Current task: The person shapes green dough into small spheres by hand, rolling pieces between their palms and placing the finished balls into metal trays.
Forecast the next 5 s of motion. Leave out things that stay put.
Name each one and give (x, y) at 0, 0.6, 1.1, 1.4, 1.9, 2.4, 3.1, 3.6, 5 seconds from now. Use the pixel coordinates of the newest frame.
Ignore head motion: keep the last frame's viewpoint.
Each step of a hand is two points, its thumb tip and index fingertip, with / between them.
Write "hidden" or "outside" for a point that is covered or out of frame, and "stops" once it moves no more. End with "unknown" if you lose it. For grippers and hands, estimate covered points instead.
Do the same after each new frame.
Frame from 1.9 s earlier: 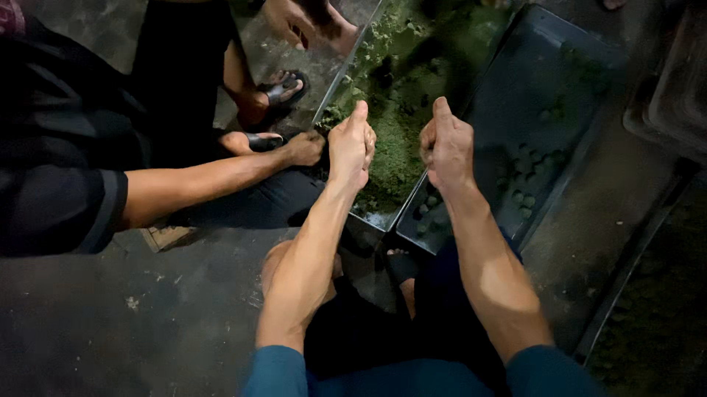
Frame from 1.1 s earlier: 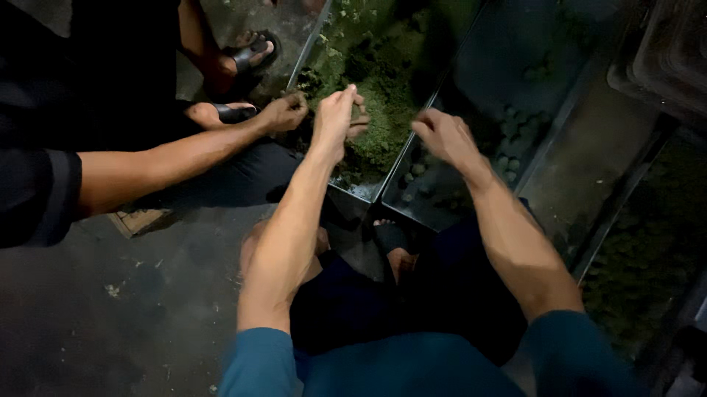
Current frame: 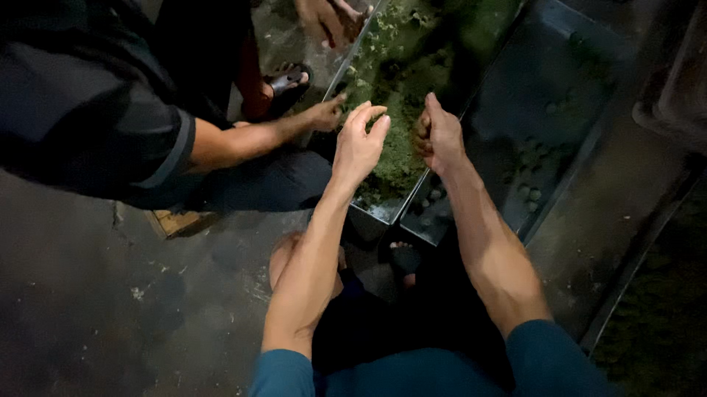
left hand: (384, 118)/(380, 108) (395, 130)/(386, 115) (387, 146)/(378, 127) (397, 155)/(388, 132) (386, 159)/(378, 142) (385, 158)/(375, 149) (389, 155)/(379, 145) (395, 159)/(383, 149) (373, 186)/(364, 158)
right hand: (430, 96)/(424, 119) (410, 160)/(413, 150) (409, 153)/(414, 150) (424, 139)/(419, 149) (399, 164)/(408, 164) (404, 144)/(407, 155) (411, 172)/(408, 183) (422, 175)/(417, 194) (406, 201)/(405, 184)

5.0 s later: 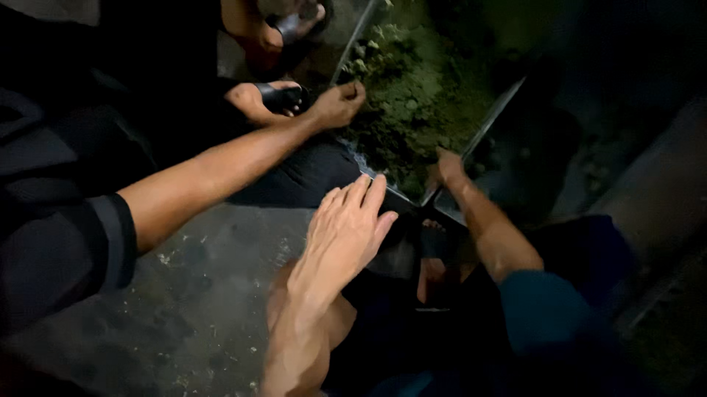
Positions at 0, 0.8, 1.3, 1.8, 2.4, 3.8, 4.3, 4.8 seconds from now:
left hand: (392, 219)/(381, 180) (388, 227)/(377, 190) (376, 221)/(366, 185) (407, 169)/(391, 152) (406, 104)/(416, 127) (418, 120)/(404, 105) (412, 109)/(400, 95) (414, 102)/(406, 95)
right hand: (437, 172)/(437, 150) (414, 196)/(411, 175) (426, 184)/(422, 168) (419, 159)/(431, 137) (421, 156)/(421, 132) (430, 136)/(445, 123) (427, 125)/(444, 115) (424, 113)/(437, 104)

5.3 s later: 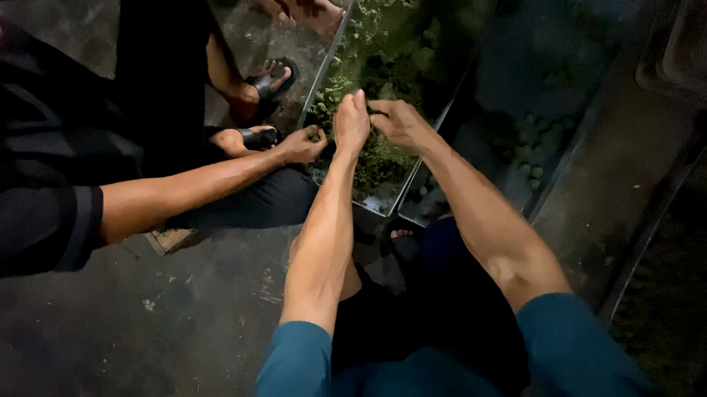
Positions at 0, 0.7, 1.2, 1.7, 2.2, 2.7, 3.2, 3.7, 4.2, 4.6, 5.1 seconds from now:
left hand: (361, 91)/(359, 103) (369, 103)/(359, 99) (382, 108)/(383, 110) (373, 102)/(375, 105) (356, 89)/(363, 112) (370, 105)/(362, 125) (359, 127)/(360, 124) (354, 105)/(361, 125) (354, 112)/(366, 114) (351, 98)/(361, 104) (357, 98)/(356, 125)
right hand: (372, 119)/(373, 104) (378, 96)/(388, 98) (398, 99)/(403, 100) (395, 84)/(396, 93) (393, 82)/(398, 100) (387, 95)/(398, 108) (376, 124)/(389, 125) (391, 87)/(386, 98) (377, 111)/(381, 112) (362, 134)/(365, 128) (386, 102)/(404, 111)

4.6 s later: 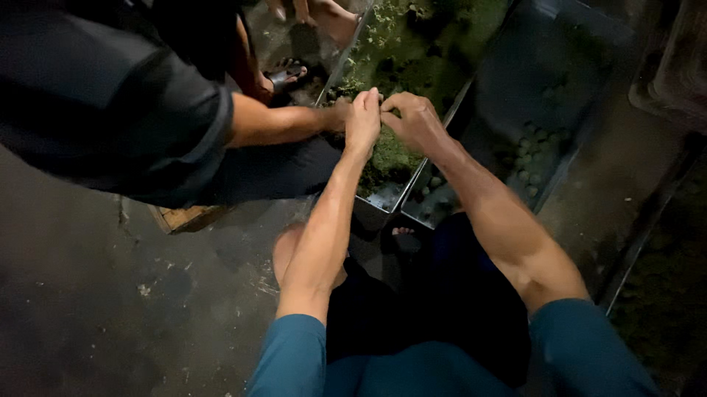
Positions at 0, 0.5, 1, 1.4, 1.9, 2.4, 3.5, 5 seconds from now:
green dough ball: hidden hidden (434, 88) (423, 98) hidden hidden hidden hidden
left hand: (374, 87)/(381, 95) (379, 87)/(374, 114) (366, 68)/(379, 90) (379, 79)/(392, 85) (367, 75)/(383, 90) (360, 65)/(370, 95) (354, 65)/(370, 90) (385, 125)/(384, 118)
right hand: (384, 117)/(386, 113) (406, 93)/(421, 104) (442, 57)/(429, 81) (432, 65)/(426, 74) (423, 67)/(420, 88) (422, 61)/(421, 96) (416, 69)/(415, 96) (356, 187)/(353, 180)

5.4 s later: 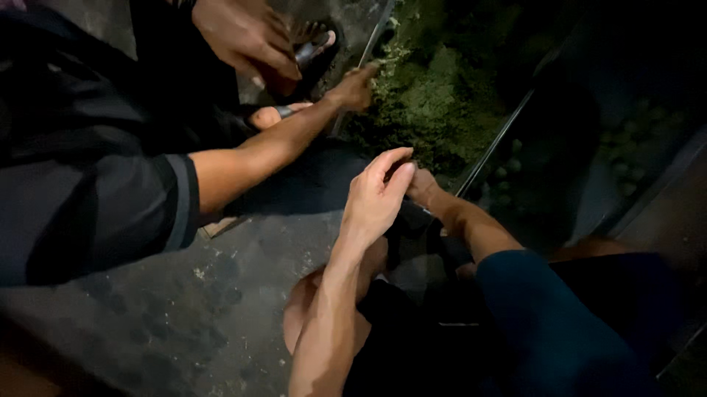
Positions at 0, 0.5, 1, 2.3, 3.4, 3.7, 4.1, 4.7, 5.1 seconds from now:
left hand: (411, 163)/(410, 147) (418, 152)/(413, 139) (409, 117)/(414, 129) (413, 104)/(400, 98) (418, 87)/(407, 103) (419, 82)/(420, 103) (430, 84)/(424, 95) (425, 92)/(410, 116) (428, 84)/(427, 107)
right hand: (398, 183)/(397, 175) (436, 185)/(438, 179) (432, 175)/(425, 117) (434, 128)/(443, 113) (432, 97)/(451, 93) (434, 86)/(446, 90) (441, 95)/(450, 86) (437, 101)/(444, 93) (435, 85)/(446, 83)

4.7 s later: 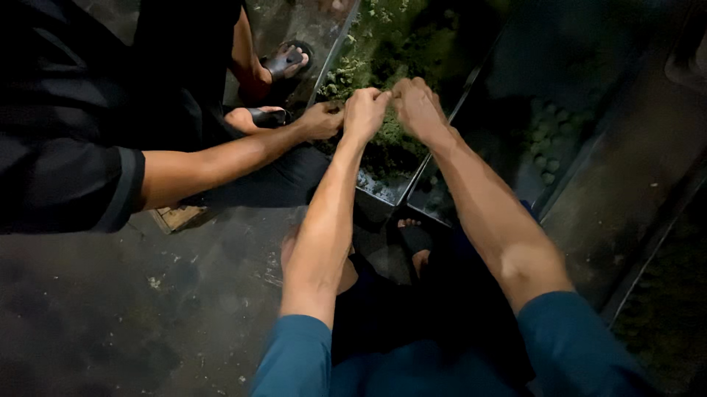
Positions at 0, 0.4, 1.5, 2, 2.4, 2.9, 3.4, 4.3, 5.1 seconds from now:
green dough ball: hidden hidden hidden hidden (390, 113) hidden hidden (371, 96) (353, 100)
green dough ball: hidden hidden hidden hidden hidden hidden hidden (416, 94) (438, 94)
left hand: (387, 91)/(376, 111) (389, 81)/(389, 100) (386, 76)/(377, 109) (381, 77)/(379, 108) (390, 97)/(398, 103) (383, 87)/(382, 120) (381, 80)/(382, 110) (358, 73)/(377, 77) (333, 68)/(359, 92)
right hand: (396, 96)/(402, 91) (394, 81)/(403, 83) (407, 73)/(417, 87) (448, 49)/(444, 81) (411, 91)/(415, 90) (409, 67)/(413, 90) (453, 51)/(447, 89) (428, 68)/(424, 75) (452, 52)/(438, 82)

